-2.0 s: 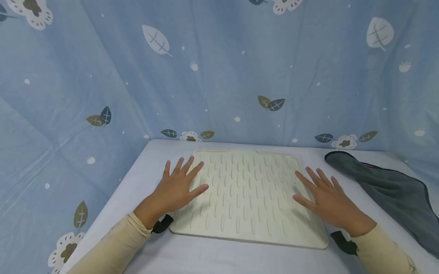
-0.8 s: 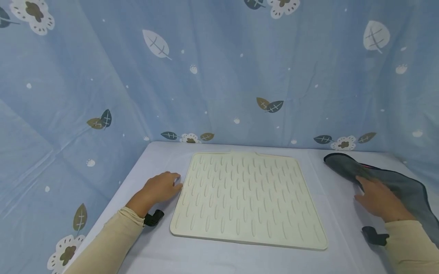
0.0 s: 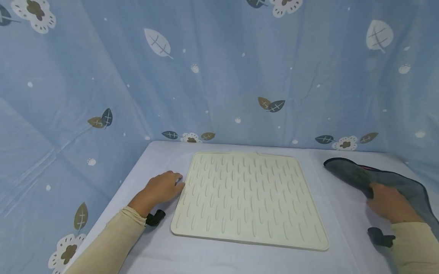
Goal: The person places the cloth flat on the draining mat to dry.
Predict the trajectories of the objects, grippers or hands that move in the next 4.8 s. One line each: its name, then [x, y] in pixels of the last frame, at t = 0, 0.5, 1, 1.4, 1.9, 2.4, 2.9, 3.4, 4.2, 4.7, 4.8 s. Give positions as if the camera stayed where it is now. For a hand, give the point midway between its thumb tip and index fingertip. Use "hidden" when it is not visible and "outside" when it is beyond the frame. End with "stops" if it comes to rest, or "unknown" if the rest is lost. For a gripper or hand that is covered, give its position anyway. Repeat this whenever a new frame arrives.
gray and pink cloth: [394, 183] [388, 183] [372, 183] [359, 184] [350, 182] [344, 181] [336, 184] [329, 185] [314, 180] [295, 176] [291, 175]

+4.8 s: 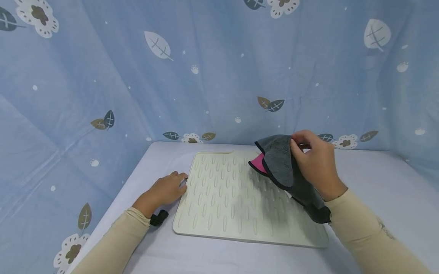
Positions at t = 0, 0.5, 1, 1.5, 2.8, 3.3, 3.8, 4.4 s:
gray and pink cloth: [288, 173] [272, 171] [256, 175] [247, 185] [249, 187] stops
left hand: [183, 183] [184, 183] [184, 182] [184, 182] [184, 182] [187, 178] [202, 176] [222, 209]
right hand: [292, 139] [273, 139] [252, 148] [241, 168] [257, 182] [272, 188] [278, 192] [281, 202]

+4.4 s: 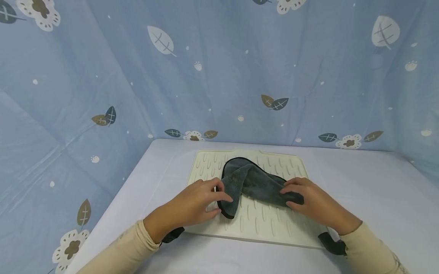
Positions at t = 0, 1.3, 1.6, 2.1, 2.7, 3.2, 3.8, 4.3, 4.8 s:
gray and pink cloth: [255, 186] [249, 176] [249, 175] [246, 174] [247, 178] stops
left hand: [225, 208] [204, 185] [199, 181] [193, 175] [194, 179] [204, 195] [212, 203] [205, 194] [196, 181]
right hand: [284, 202] [293, 193] [295, 190] [298, 188] [296, 191] [293, 200] [291, 201] [293, 195] [297, 191]

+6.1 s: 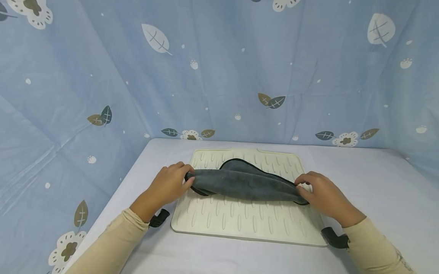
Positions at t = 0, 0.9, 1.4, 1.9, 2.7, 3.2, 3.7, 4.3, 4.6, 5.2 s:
gray and pink cloth: [245, 183] [245, 186] [245, 187] [244, 188] [243, 190] [243, 191] [244, 193] [244, 192] [243, 191] [242, 179]
left hand: [191, 179] [189, 176] [187, 183] [197, 185] [199, 190] [201, 188] [204, 200] [203, 203] [202, 198] [202, 182]
right hand: [295, 190] [297, 193] [302, 195] [288, 195] [292, 203] [284, 204] [288, 204] [280, 201] [279, 206] [280, 187]

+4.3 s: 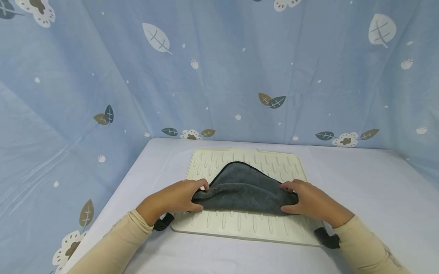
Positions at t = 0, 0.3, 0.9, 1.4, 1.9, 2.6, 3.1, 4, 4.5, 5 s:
gray and pink cloth: [244, 192] [243, 191] [242, 179] [241, 174] [241, 180] [239, 187] [232, 192] [235, 184] [241, 182] [244, 185]
left hand: [203, 203] [202, 197] [202, 182] [207, 175] [212, 173] [215, 177] [216, 181] [208, 185] [206, 185] [204, 193]
right hand: [280, 201] [279, 206] [280, 187] [278, 180] [273, 179] [225, 176] [221, 184] [243, 189] [257, 186] [266, 194]

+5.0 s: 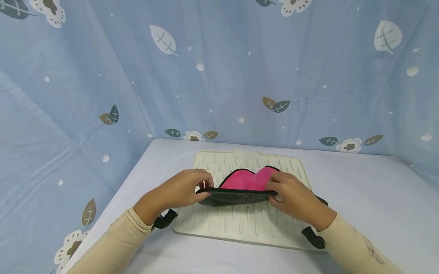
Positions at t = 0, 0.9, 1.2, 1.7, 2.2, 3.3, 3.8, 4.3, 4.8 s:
gray and pink cloth: [247, 187] [248, 196] [249, 199] [249, 200] [249, 201] [251, 202] [250, 204] [248, 202] [246, 200]
left hand: [208, 195] [206, 209] [208, 213] [209, 215] [218, 190] [237, 175] [236, 168] [225, 159] [213, 153]
right hand: [269, 197] [274, 222] [277, 229] [271, 231] [275, 203] [280, 191] [283, 195] [285, 201] [285, 205]

